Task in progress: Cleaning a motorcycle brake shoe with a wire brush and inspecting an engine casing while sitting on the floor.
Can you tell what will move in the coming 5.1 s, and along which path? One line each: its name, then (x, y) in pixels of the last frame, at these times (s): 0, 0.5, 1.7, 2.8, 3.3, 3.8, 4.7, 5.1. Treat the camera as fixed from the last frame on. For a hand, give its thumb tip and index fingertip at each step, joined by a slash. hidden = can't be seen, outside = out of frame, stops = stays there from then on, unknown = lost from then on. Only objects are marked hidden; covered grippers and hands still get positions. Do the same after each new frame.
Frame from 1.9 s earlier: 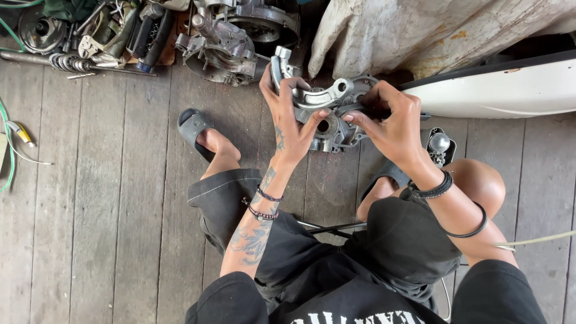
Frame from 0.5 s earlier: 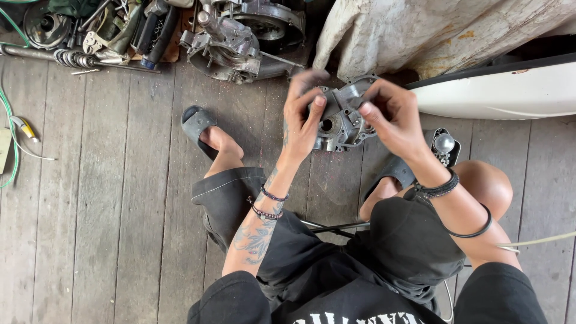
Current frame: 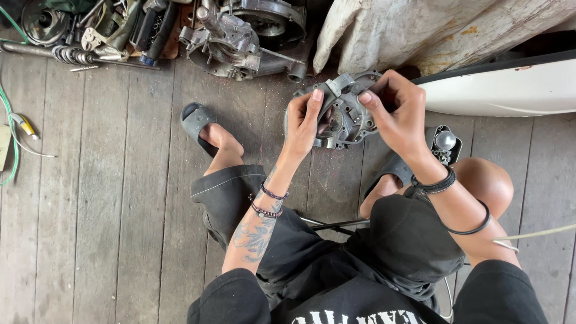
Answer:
curved silver brake shoe: (326, 97) (321, 95) (320, 139) (323, 137) (312, 113) (315, 97) (301, 90) (301, 88)
slim dark brush tool: (369, 92) (380, 86) (406, 77) (392, 95) (402, 90) (349, 131) (367, 117) (357, 125)
left hand: (315, 90)/(325, 120) (335, 100)/(330, 95) (329, 99)/(339, 135) (325, 100)/(319, 132) (304, 81)/(321, 93) (309, 84)/(313, 80) (300, 77)/(320, 88) (301, 86)/(312, 87)
right hand: (360, 92)/(369, 98) (374, 86)/(377, 91) (363, 119)/(376, 97) (345, 117)/(355, 108) (382, 86)/(396, 69) (332, 121)/(337, 117) (347, 122)/(350, 116) (334, 126)/(340, 119)

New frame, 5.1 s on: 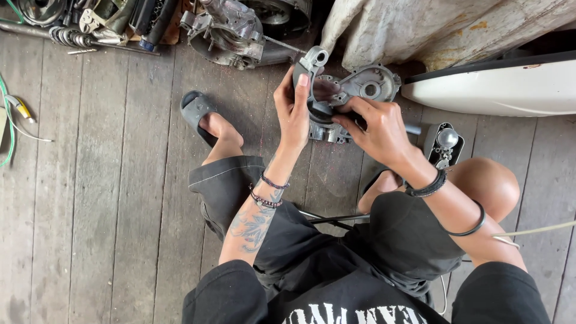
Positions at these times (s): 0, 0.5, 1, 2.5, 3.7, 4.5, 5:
curved silver brake shoe: (304, 79) (317, 82) (321, 80) (324, 67) (332, 90) (336, 104) (309, 79)
slim dark brush tool: (360, 119) (352, 120) (354, 133) (387, 103) (385, 99) (376, 101) (373, 104)
left hand: (305, 77)/(315, 79) (310, 77)/(322, 65) (319, 78)/(327, 66) (284, 74)/(334, 52) (337, 122)/(345, 64) (325, 95)/(352, 90) (290, 107)/(318, 57)
right hand: (337, 120)/(343, 112) (333, 114)/(340, 111) (335, 114)/(342, 110) (366, 101)/(360, 75) (368, 96)/(380, 91) (355, 108)/(364, 105) (360, 106)/(368, 101)

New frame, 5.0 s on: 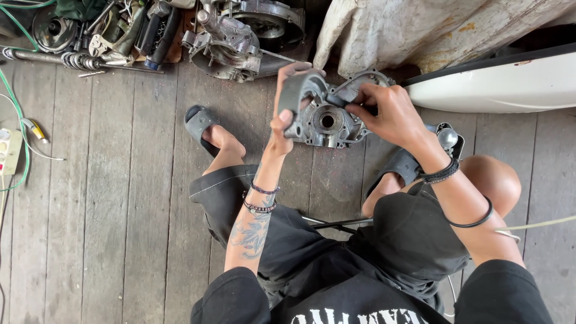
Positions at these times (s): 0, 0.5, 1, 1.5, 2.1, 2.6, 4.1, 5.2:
curved silver brake shoe: (299, 86) (301, 81) (303, 90) (316, 97) (327, 110) (319, 100) (318, 96) (302, 90)
left hand: (281, 114)/(307, 64) (279, 108)/(306, 62) (279, 111)/(309, 71) (295, 105)/(329, 85) (311, 107)/(350, 96) (299, 111)/(337, 86) (295, 112)/(339, 81) (279, 117)/(317, 72)
right hand: (351, 110)/(359, 104) (348, 100)/(355, 92) (345, 108)/(350, 110) (348, 105)/(356, 101) (347, 121)/(355, 113) (345, 102)/(354, 101) (337, 108)/(344, 108) (345, 96)/(352, 99)

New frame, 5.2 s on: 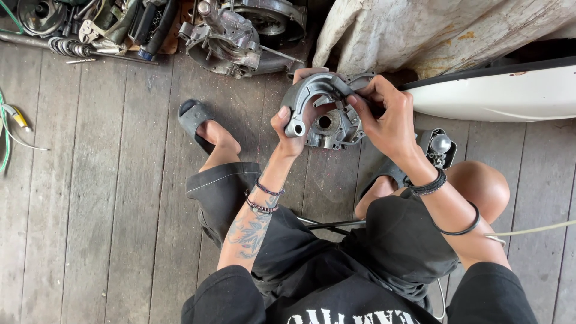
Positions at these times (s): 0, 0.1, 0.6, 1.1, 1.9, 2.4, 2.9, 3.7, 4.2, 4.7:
curved silver brake shoe: (309, 86) (313, 92) (305, 79) (308, 84) (317, 92) (323, 99) (322, 104) (325, 104) (325, 106) (313, 95)
slim dark brush tool: (367, 103) (367, 104) (373, 100) (372, 101) (378, 104) (379, 109) (380, 113) (371, 118) (368, 120) (370, 108)
left hand: (285, 112)/(324, 69) (290, 112)/(331, 73) (269, 105)/(315, 64) (279, 113)/(320, 67) (293, 105)/(339, 85) (295, 116)/(348, 85) (300, 123)/(355, 90) (296, 128)/(348, 83) (306, 119)/(352, 88) (284, 121)/(332, 79)
right hand: (351, 95)/(358, 99) (347, 96)/(354, 99) (358, 93)/(365, 95) (356, 95)/(363, 98) (353, 102)/(363, 99) (353, 106)/(361, 109) (357, 106)/(364, 106) (346, 115)/(356, 115) (343, 124)/(353, 126) (351, 101)/(360, 103)

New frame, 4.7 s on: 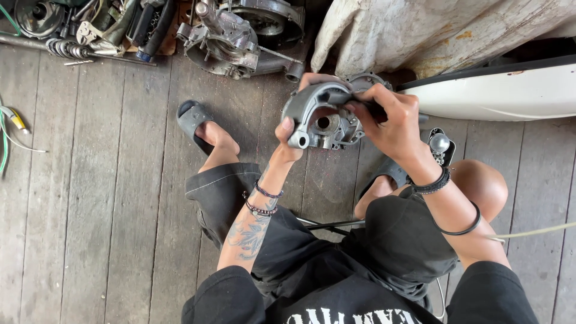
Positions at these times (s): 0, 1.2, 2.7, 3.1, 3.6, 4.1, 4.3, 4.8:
curved silver brake shoe: (313, 95) (294, 76) (336, 99) (334, 102) (334, 100) (329, 100) (328, 100) (318, 99)
slim dark brush tool: (371, 107) (389, 111) (374, 109) (379, 103) (355, 119) (360, 114) (362, 111) (433, 68)
left hand: (284, 121)/(332, 78) (257, 93)/(307, 60) (290, 108)/(334, 88) (296, 114)/(334, 90) (292, 108)/(340, 89) (287, 112)/(327, 85) (287, 108)/(327, 82) (294, 118)/(319, 78)
right hand: (352, 100)/(360, 102) (365, 112)/(372, 108) (345, 119)/(354, 111) (348, 116)/(359, 107) (330, 120)/(338, 120) (336, 116)/(344, 113) (335, 116)/(344, 111) (401, 56)/(417, 54)

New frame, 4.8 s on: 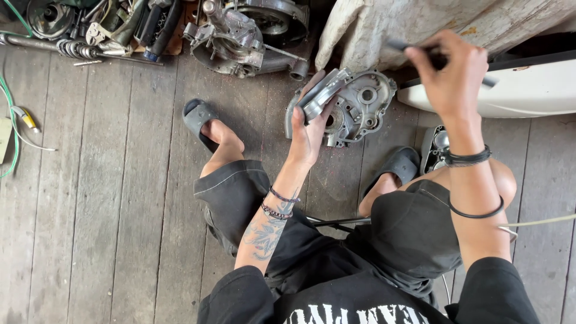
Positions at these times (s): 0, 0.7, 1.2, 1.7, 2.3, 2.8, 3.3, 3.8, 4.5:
curved silver brake shoe: (322, 94) (317, 101) (314, 106) (317, 119) (313, 117) (309, 117) (332, 114) (338, 121) (326, 122)
slim dark brush tool: (439, 61) (377, 95) (374, 96) (398, 84) (389, 87) (381, 87) (407, 77) (394, 86) (385, 109)
left hand: (298, 112)/(323, 73) (339, 138)/(319, 70) (338, 150)/(314, 71) (345, 163)/(324, 78) (330, 174)/(327, 79) (320, 172)/(321, 81) (363, 165)/(330, 74) (363, 164)/(337, 84) (360, 170)/(322, 77)
right hand: (407, 49)/(423, 47) (356, 86)/(363, 88) (354, 90)/(360, 93) (376, 80)/(380, 81) (362, 87)/(370, 84) (357, 90)/(366, 86) (375, 83)/(389, 76) (369, 91)/(386, 82) (351, 134)/(361, 122)

